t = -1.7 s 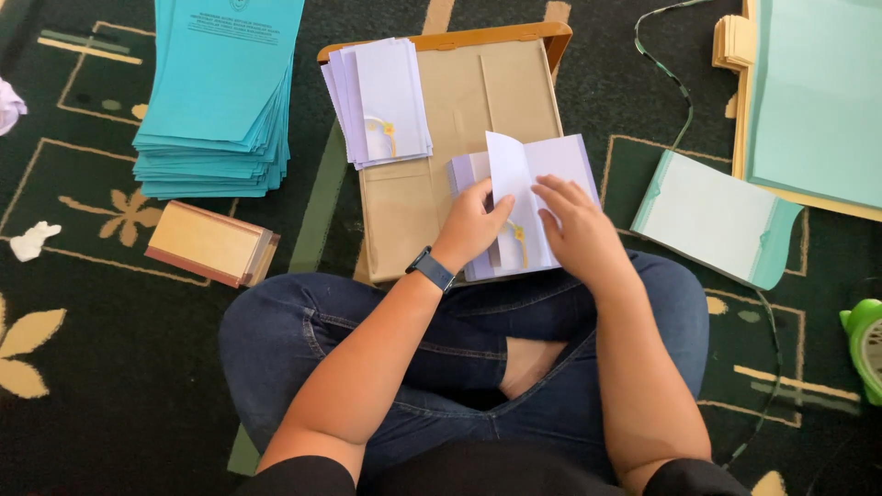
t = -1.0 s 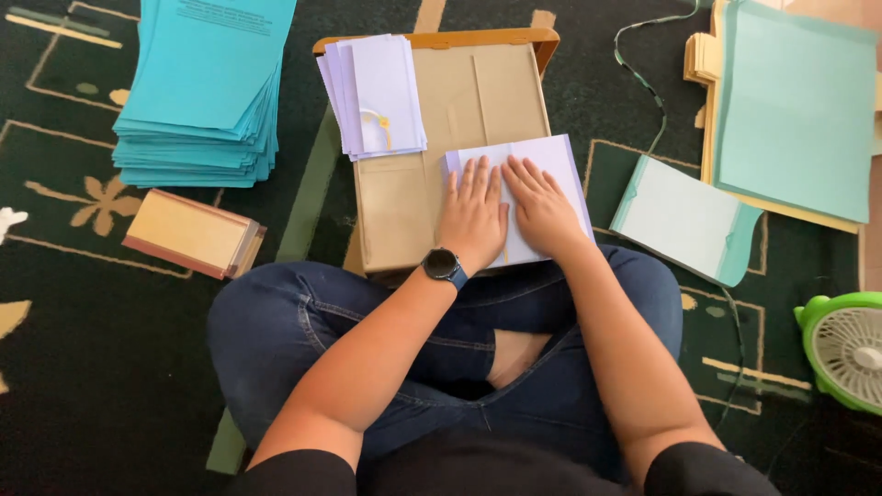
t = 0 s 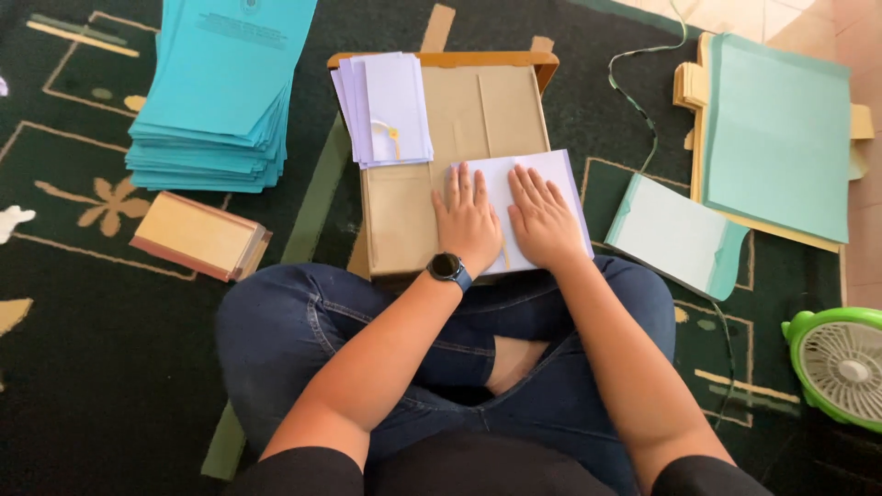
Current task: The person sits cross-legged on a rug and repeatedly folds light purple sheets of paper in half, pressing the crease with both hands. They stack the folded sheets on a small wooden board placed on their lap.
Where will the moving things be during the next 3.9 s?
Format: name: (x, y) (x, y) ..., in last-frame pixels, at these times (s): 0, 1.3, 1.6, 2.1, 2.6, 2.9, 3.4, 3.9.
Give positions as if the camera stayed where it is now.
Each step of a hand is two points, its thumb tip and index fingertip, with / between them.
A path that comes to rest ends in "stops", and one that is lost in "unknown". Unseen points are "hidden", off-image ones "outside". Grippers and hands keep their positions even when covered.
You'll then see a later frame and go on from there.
light purple paper sheet: (499, 211) (502, 213) (493, 214) (500, 211) (489, 185) (444, 111) (400, 111) hidden
left hand: (490, 208)/(479, 173) (491, 209)/(479, 173) (516, 227)/(514, 205) (538, 276)/(540, 248) (496, 215)/(511, 185) (429, 147)/(446, 116) (421, 140)/(393, 123) (378, 140)/(366, 144)
right hand: (509, 210)/(510, 175) (526, 164)/(555, 132) (564, 191)/(595, 173) (566, 192)/(586, 183) (566, 194)/(582, 183) (567, 195)/(567, 185) (572, 192)/(577, 170) (407, 132)/(436, 107)

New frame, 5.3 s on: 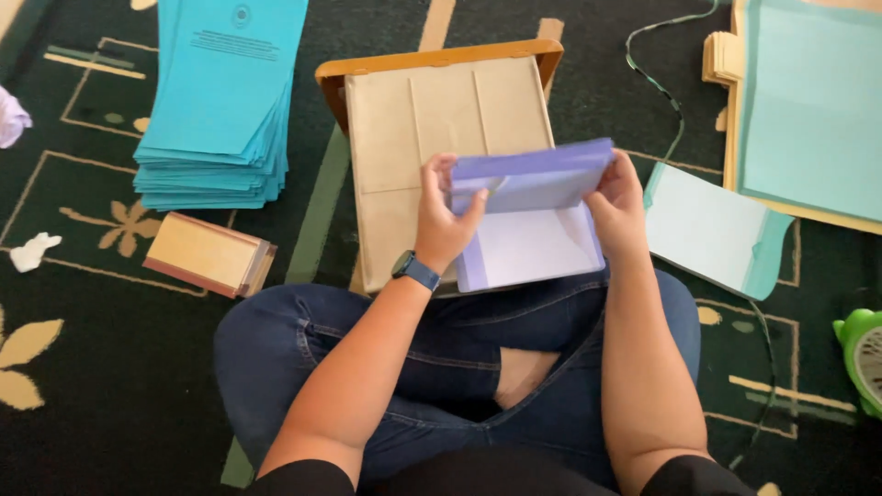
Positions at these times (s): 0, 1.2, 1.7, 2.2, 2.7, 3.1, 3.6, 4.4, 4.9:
stack of folded purple sheets: (531, 178) (533, 188) (547, 191) (540, 199) (508, 154) (535, 194) stops
left hand: (481, 191)/(447, 155) (491, 193)/(470, 166) (514, 203)/(521, 195) (528, 203)/(517, 215) (486, 166)/(474, 153) (493, 199)/(485, 178) stops
right hand: (592, 199)/(594, 152) (573, 190)/(584, 180) (577, 185)/(629, 141) (591, 190)/(585, 185) (573, 190)/(580, 188) (590, 190)/(596, 188) (537, 214)/(545, 163) (573, 192)/(583, 181) (515, 181)/(510, 179)

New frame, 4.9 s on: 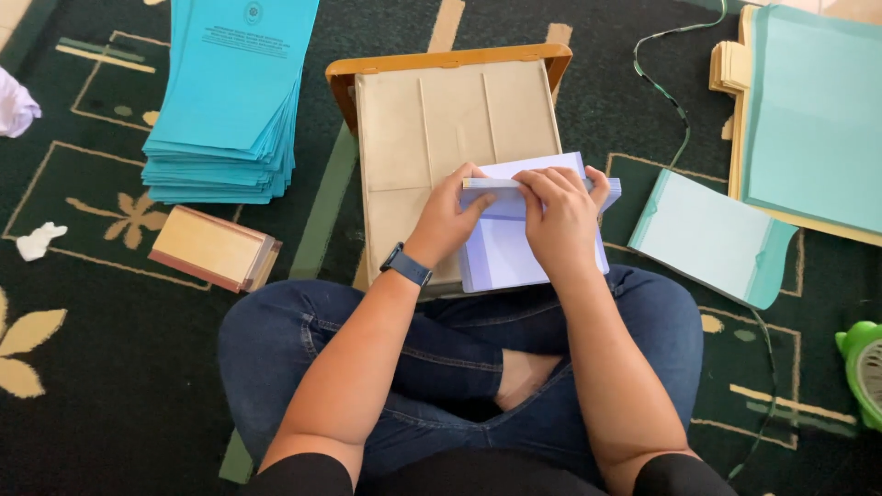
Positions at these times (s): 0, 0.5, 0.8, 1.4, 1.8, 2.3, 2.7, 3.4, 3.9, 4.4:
stack of folded purple sheets: (537, 194) (534, 195) (538, 195) (533, 197) (538, 199) (554, 181) (535, 182) (420, 85) (396, 113) (398, 113)
left hand: (497, 196)/(489, 185) (503, 189)/(499, 181) (507, 188)/(502, 183) (494, 183)/(493, 175) (496, 183)/(495, 175) (523, 191)/(464, 131) (507, 201)/(501, 176) (366, 135)/(360, 120) (370, 147)/(360, 131) (373, 147)/(357, 131)
right hand: (521, 184)/(516, 181) (521, 185)/(519, 181) (522, 197)/(521, 179) (569, 189)/(571, 184) (597, 201)/(599, 188) (577, 200)/(591, 193) (529, 199)/(527, 191) (437, 125)/(443, 90) (406, 130)/(428, 103) (420, 137)/(441, 118)

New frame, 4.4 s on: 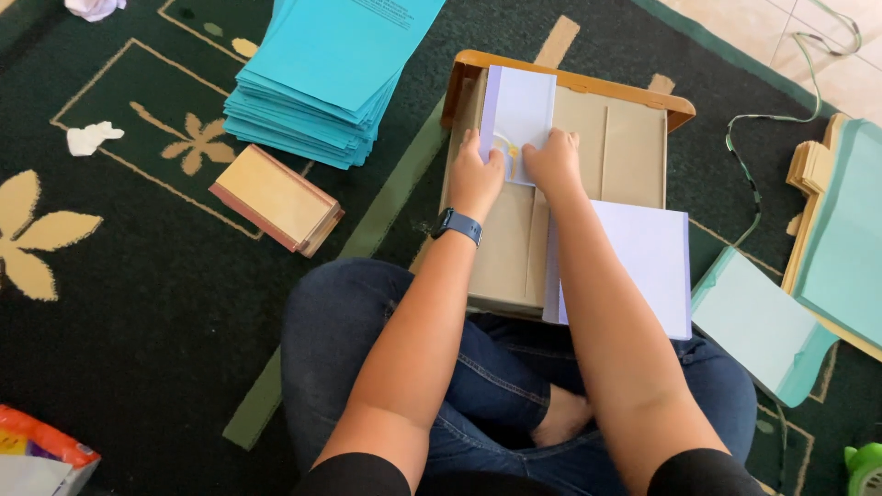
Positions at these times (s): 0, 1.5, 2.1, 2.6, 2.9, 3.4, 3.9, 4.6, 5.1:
stack of unfolded purple sheets: (623, 266) (634, 267) (682, 272) (663, 256) (638, 267) stops
light purple paper sheet: hidden hidden hidden hidden hidden hidden (653, 270) (649, 271) (621, 269)
left hand: (494, 152)/(475, 130) (579, 254)/(555, 230) (633, 260)/(625, 239) (625, 274)/(599, 264) (616, 272)/(579, 265) (663, 312)/(665, 275) (659, 312)/(655, 272) (655, 285)/(651, 231) (639, 290)/(627, 252)
right hand: (527, 152)/(549, 139) (682, 280)/(686, 273) (711, 293)/(728, 271) (701, 288)/(704, 272) (683, 285)/(676, 282) (686, 293)/(680, 290) (698, 303)/(716, 282) (662, 305)/(651, 285) (657, 304)/(638, 292)

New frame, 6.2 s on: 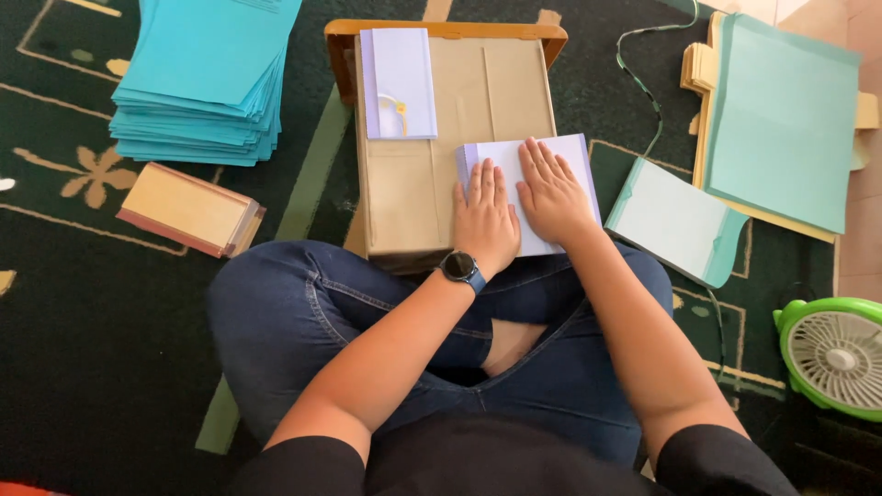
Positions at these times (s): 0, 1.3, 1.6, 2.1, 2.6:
left hand: (510, 207)/(498, 168) (471, 203)/(484, 197) (470, 200)/(483, 197) (461, 205)/(482, 200) (466, 195)/(486, 180)
right hand: (519, 186)/(522, 150) (532, 196)/(550, 165) (488, 254)/(524, 178) (491, 255)/(521, 179) (502, 247)/(526, 179)

